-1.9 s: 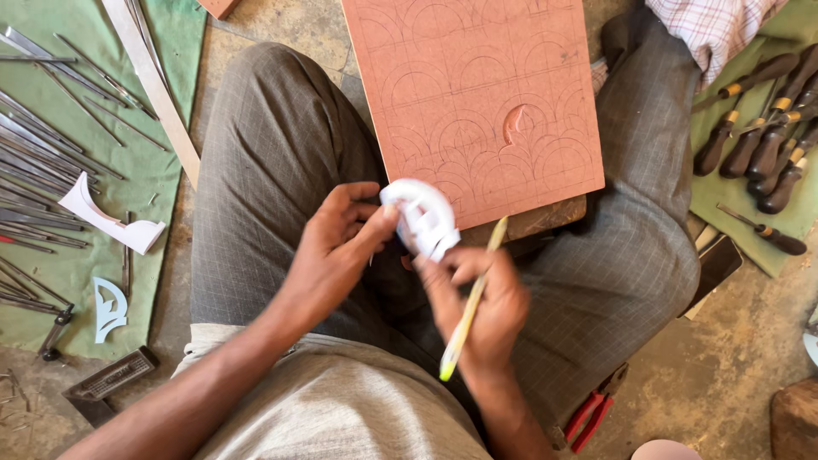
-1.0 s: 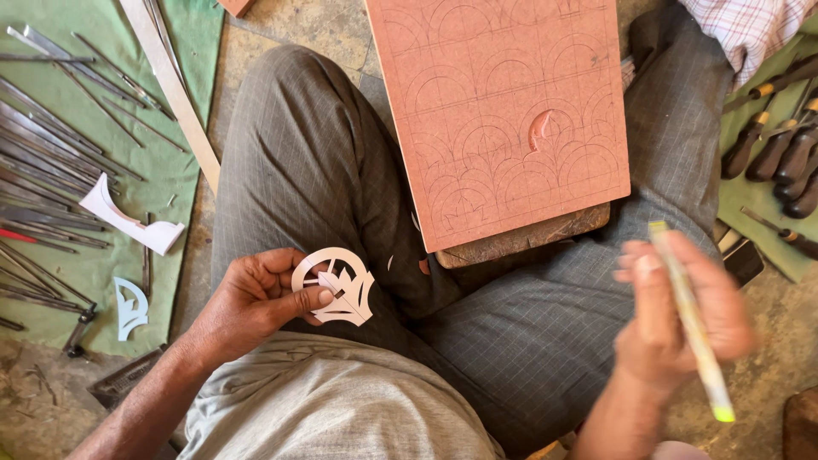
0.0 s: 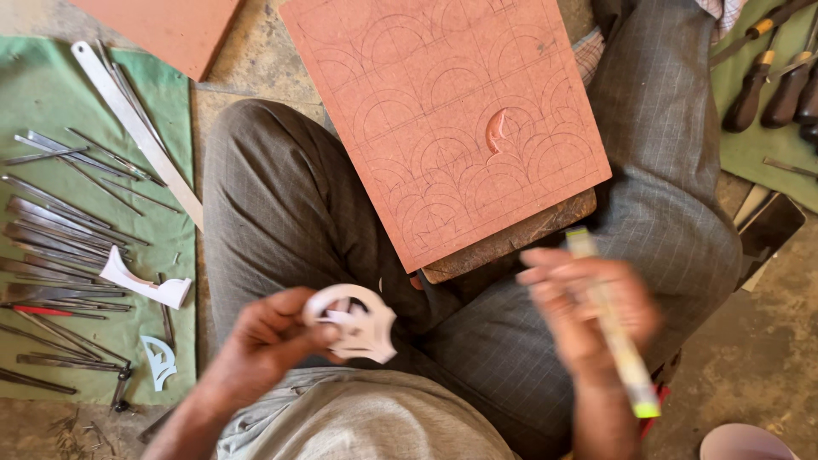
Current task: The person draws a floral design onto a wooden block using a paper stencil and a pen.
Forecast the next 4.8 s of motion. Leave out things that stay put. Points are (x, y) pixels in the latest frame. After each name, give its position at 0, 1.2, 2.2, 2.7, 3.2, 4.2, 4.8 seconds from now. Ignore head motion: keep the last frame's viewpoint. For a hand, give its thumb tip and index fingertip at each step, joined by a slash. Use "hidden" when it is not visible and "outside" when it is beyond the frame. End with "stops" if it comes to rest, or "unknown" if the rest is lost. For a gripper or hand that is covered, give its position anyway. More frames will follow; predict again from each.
white floral paper stencil: (351, 323) (514, 255) (503, 197) (503, 195) (502, 195) (501, 194) (505, 201)
yellow pen with neon cap: (612, 323) (611, 291) (579, 229) (573, 227) stops
left hand: (333, 331)/(344, 322) (475, 296)/(470, 257) (492, 211)/(485, 171) (492, 211)/(484, 171) (491, 211)/(484, 171) (493, 215)/(482, 172) (459, 184)/(457, 192)
right hand: (544, 283)/(562, 269) (550, 249)/(573, 241) (533, 184)/(555, 180) (529, 181)/(547, 177) (528, 180)/(546, 176) (526, 182)/(542, 177) (529, 183)/(548, 182)

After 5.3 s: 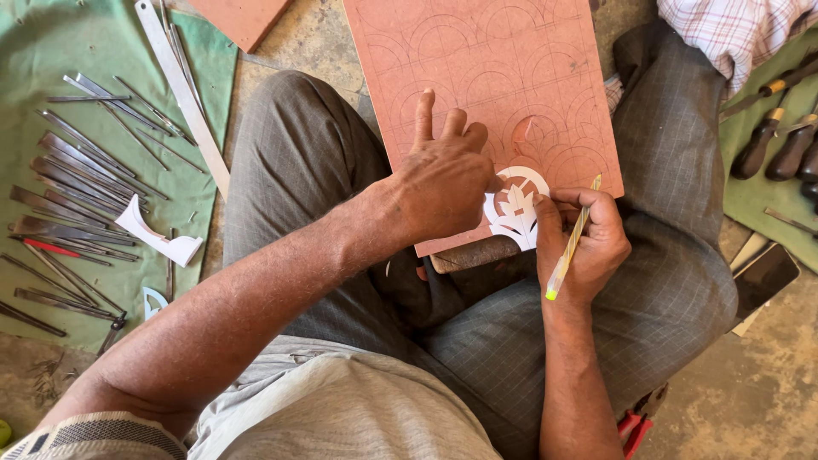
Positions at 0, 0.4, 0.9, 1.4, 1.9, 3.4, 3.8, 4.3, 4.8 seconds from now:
yellow pen with neon cap: (574, 238) (574, 234) (574, 236) (577, 238) (576, 240) (594, 210) (578, 214) (569, 218) (568, 214)
left hand: (467, 182)/(490, 196) (501, 222)/(492, 193) (488, 196)/(479, 184) (481, 177)/(480, 186) (496, 185)/(493, 180) (499, 228)/(495, 185) stops
right hand: (543, 194)/(559, 194) (543, 192)/(560, 191) (541, 194)/(559, 194) (543, 194)/(560, 198) (543, 198)/(559, 199) (531, 210)/(522, 201) (519, 219)/(512, 210) (512, 221)/(508, 211) (514, 210)/(507, 201)

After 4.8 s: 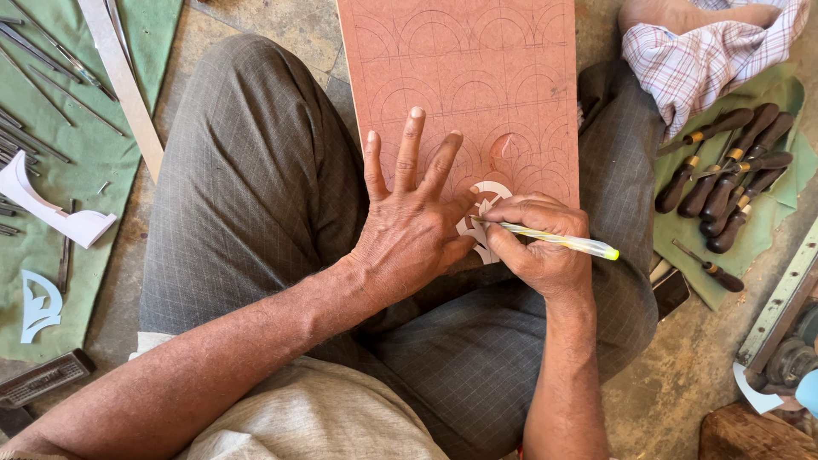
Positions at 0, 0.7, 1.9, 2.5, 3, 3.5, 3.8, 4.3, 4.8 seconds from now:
right hand: (494, 225)/(489, 215) (494, 226)/(487, 217) (498, 226)/(490, 212) (499, 224)/(491, 212) (492, 225)/(486, 211) (505, 219)/(500, 209) (498, 217)/(496, 206) (499, 217)/(494, 207) (505, 210)/(503, 199)

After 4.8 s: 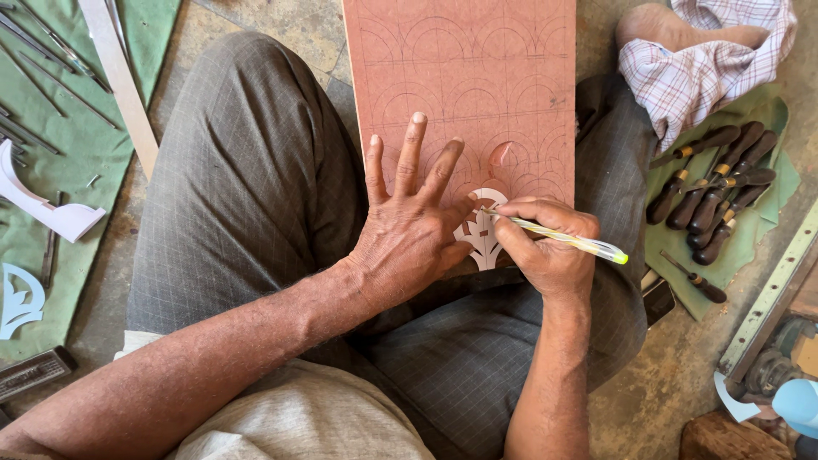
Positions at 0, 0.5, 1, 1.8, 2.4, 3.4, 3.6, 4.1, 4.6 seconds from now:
yellow pen with neon cap: (553, 234) (554, 232) (557, 234) (563, 229) (559, 231) (559, 233) (559, 234) (563, 237) (565, 248)

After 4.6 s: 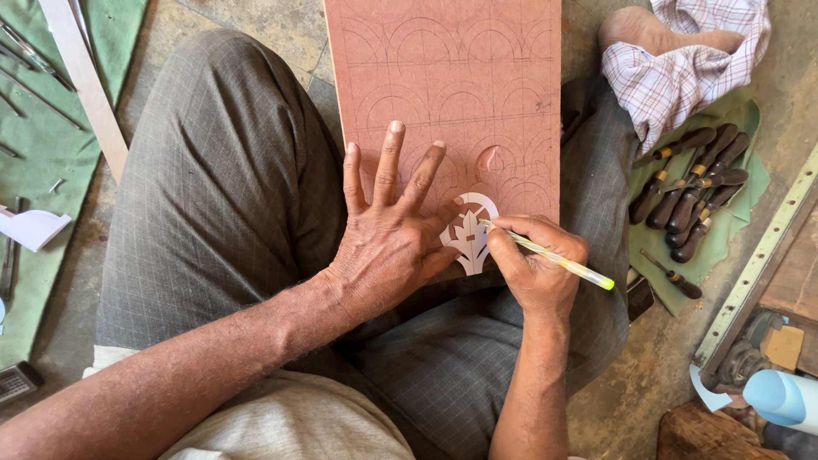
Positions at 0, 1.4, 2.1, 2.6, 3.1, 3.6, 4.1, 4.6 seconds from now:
left hand: (455, 256)/(456, 212) (454, 253)/(456, 211) (445, 243)/(448, 206) (452, 256)/(461, 210) (455, 264)/(473, 209) (452, 269)/(471, 218) stops

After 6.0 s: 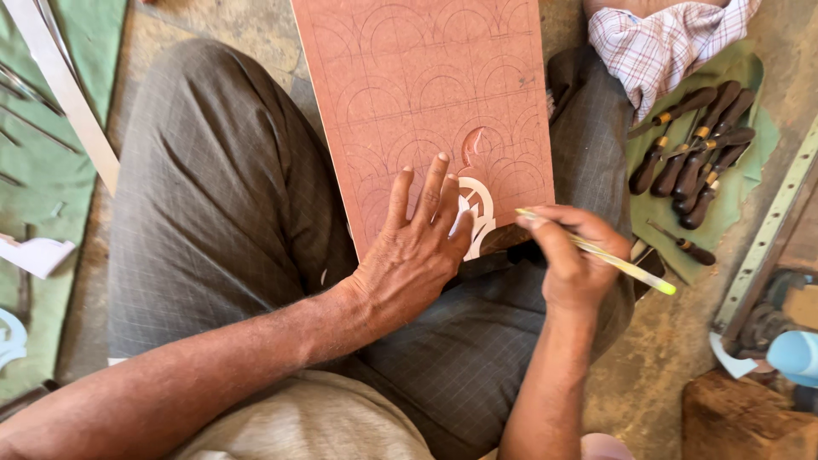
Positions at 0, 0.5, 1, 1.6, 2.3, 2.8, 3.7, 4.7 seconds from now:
white floral paper stencil: (469, 218) (435, 158) (277, 299) (272, 285) (447, 366) (491, 281) (519, 201) (521, 197)
yellow pen with neon cap: (597, 252) (601, 238) (557, 228) (632, 256) (553, 372) (562, 331) (574, 219) (570, 215)
left hand: (445, 251)/(465, 203) (404, 178)/(397, 171) (244, 287)/(252, 296) (236, 276)/(249, 275) (443, 337)/(450, 312) (472, 296)/(469, 274) (513, 210)/(515, 173) (501, 205)/(511, 165)
right hand: (539, 218)/(537, 209) (555, 212)/(550, 205) (508, 211)/(500, 202) (617, 208)/(609, 195) (482, 372)/(519, 363) (507, 291)/(537, 292) (537, 192)/(561, 194) (537, 183)/(556, 188)

